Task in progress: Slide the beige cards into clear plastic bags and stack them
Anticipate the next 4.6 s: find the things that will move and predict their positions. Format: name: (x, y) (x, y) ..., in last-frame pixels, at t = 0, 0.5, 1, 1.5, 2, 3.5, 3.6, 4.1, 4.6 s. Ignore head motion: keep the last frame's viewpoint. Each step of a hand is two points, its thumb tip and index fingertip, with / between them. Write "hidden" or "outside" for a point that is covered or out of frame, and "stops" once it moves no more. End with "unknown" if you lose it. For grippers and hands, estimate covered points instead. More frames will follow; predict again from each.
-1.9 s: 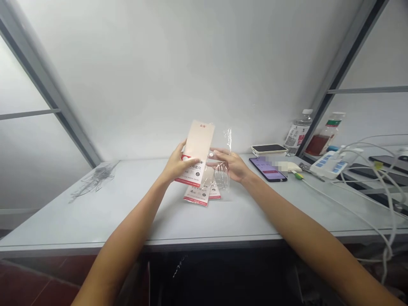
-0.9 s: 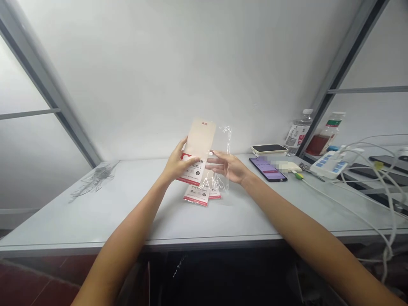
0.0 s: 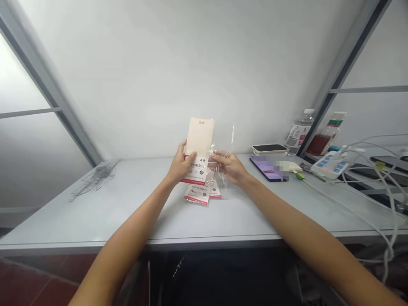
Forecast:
beige card with red-and-white label: (198, 151) (203, 156) (209, 160) (210, 163) (209, 156) (206, 162) (206, 162) (203, 184) (203, 184)
clear plastic bag: (219, 157) (215, 160) (211, 159) (210, 161) (209, 156) (206, 160) (206, 160) (203, 184) (203, 184)
left hand: (198, 153)/(190, 141) (201, 155)/(197, 145) (207, 165)/(203, 164) (204, 160)/(197, 164) (188, 144)/(202, 155) (204, 158)/(202, 165) (204, 158)/(202, 165) (201, 175)/(188, 183) (202, 178)/(189, 186)
right hand: (210, 156)/(210, 155) (207, 160)/(204, 159) (209, 159)/(206, 159) (206, 163)/(202, 161) (211, 156)/(205, 157) (206, 165)/(202, 163) (207, 162)/(205, 164) (204, 176)/(214, 183) (207, 173)/(212, 173)

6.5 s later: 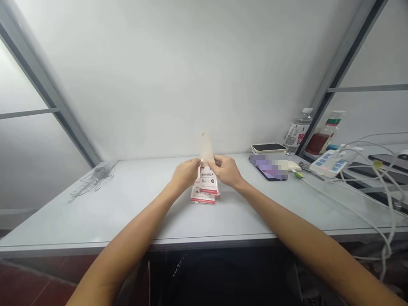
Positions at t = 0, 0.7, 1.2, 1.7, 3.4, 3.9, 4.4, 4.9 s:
beige card with red-and-white label: (207, 164) (205, 162) (210, 155) (207, 153) (175, 171) stops
beige card with red-and-white label: (203, 195) (203, 195) (203, 195) (203, 195) (210, 166) (209, 164) (210, 162) (213, 157)
clear plastic bag: (207, 164) (205, 162) (209, 153) (206, 150) hidden hidden hidden hidden
clear plastic bag: (203, 196) (203, 196) (203, 196) (203, 196) (210, 166) (209, 164) (210, 162) (214, 157)
right hand: (209, 162)/(211, 169) (208, 164)/(219, 171) (212, 157)/(218, 166) (211, 154)/(210, 159) (209, 169)/(209, 174) (207, 166)/(213, 173) (208, 166)/(210, 172) (208, 162)/(205, 161)

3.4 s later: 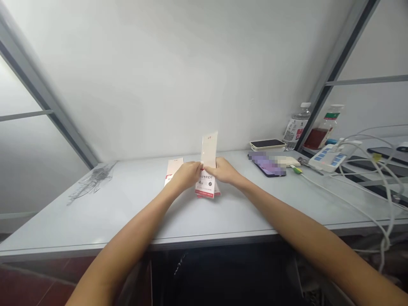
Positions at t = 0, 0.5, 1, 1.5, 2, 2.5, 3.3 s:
beige card with red-and-white label: (207, 164) (206, 162) (207, 160) (210, 155) (202, 154) (188, 162) (172, 171)
beige card with red-and-white label: (216, 191) (216, 191) (216, 191) (216, 191) (216, 191) (216, 191) (204, 177)
clear plastic bag: (207, 164) (206, 162) (207, 160) (211, 155) (208, 154) (234, 169) hidden
clear plastic bag: (217, 192) (217, 192) (217, 192) (217, 192) (217, 192) (217, 192) (204, 178)
left hand: (201, 166)/(199, 176) (200, 162)/(199, 173) (194, 160)/(196, 161) (200, 158)/(200, 154) (191, 149)/(191, 157) unknown
right hand: (207, 168)/(207, 172) (205, 165)/(211, 171) (206, 164)/(208, 171) (206, 160)/(203, 159) (211, 149)/(209, 157) (232, 165)/(234, 162) (209, 170)/(212, 173)

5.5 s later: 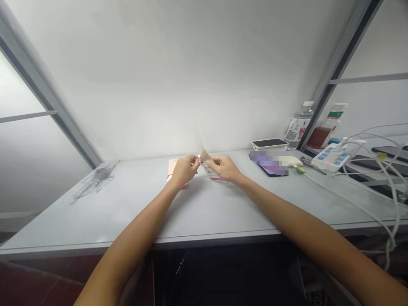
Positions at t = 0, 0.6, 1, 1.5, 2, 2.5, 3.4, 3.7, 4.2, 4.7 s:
beige card with red-and-white label: (207, 157) (206, 157) (202, 157) (210, 149) (206, 152) (180, 173) (179, 168) (189, 150) (195, 154) (201, 158)
clear plastic bag: (207, 157) (205, 156) (202, 155) (206, 147) (208, 151) (232, 169) (236, 166) (225, 155) (219, 147) (223, 148)
left hand: (200, 159)/(201, 164) (199, 160)/(201, 161) (193, 160)/(198, 159) (192, 158)/(196, 151) (195, 152)/(194, 159) (171, 173)/(168, 173) (181, 167)/(175, 169) (186, 151)/(185, 155) (194, 153)/(193, 158) (199, 156)/(197, 161)
right hand: (206, 162)/(205, 168) (205, 163)/(205, 171) (204, 166)/(203, 171) (211, 153)/(208, 156) (215, 146)/(212, 157) (232, 158)/(236, 158) (232, 148)/(235, 154) (226, 144)/(223, 144) (222, 141)/(215, 143) (226, 140)/(222, 137)

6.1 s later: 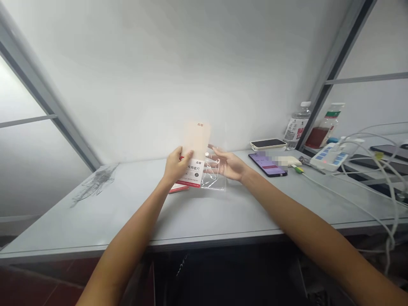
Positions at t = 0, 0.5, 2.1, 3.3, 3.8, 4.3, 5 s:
beige card with red-and-white label: (178, 188) (178, 188) (178, 188) (178, 188) (178, 188) (178, 188) (183, 174)
beige card with red-and-white label: (193, 154) (194, 154) (199, 155) (217, 156) (214, 159) (210, 165) (218, 174)
clear plastic bag: (215, 158) (215, 159) (213, 160) (216, 157) (212, 159) (209, 165) (218, 180)
right hand: (214, 149)/(207, 146) (210, 153)/(207, 154) (208, 154)/(206, 154) (210, 153)/(207, 154) (206, 157)/(203, 160) (208, 166)/(210, 164) (231, 171)/(242, 167)

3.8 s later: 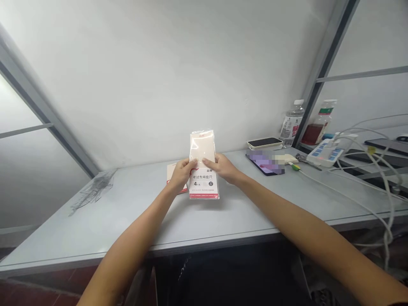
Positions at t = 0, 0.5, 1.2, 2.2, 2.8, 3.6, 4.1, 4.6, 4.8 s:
beige card with red-and-white label: hidden hidden hidden (191, 154) (174, 175) (166, 177) stops
beige card with red-and-white label: (173, 173) (173, 173) (179, 178) (192, 152) (174, 172) (200, 160) (196, 158) (193, 159) (192, 160)
beige card with red-and-white label: (203, 165) (204, 169) (211, 177) stops
clear plastic bag: hidden hidden (236, 172) (210, 152) (210, 153) (210, 159) (219, 149) (215, 161) (216, 167)
clear plastic bag: (203, 164) (204, 169) (213, 183) stops
left hand: (199, 160)/(199, 168) (194, 162)/(188, 173) (185, 181)/(172, 181) (191, 156)/(191, 152) (173, 175)/(172, 170) (196, 164)/(191, 147) (194, 162)/(191, 149) (192, 156)/(187, 149) (192, 155)/(185, 148)
right hand: (201, 160)/(200, 162) (205, 168)/(207, 166) (228, 171)/(239, 167) (214, 154)/(217, 158) (215, 154)/(219, 158) (212, 154)/(215, 158) (222, 147)/(226, 150) (217, 152)/(207, 147) (216, 153)/(204, 148)

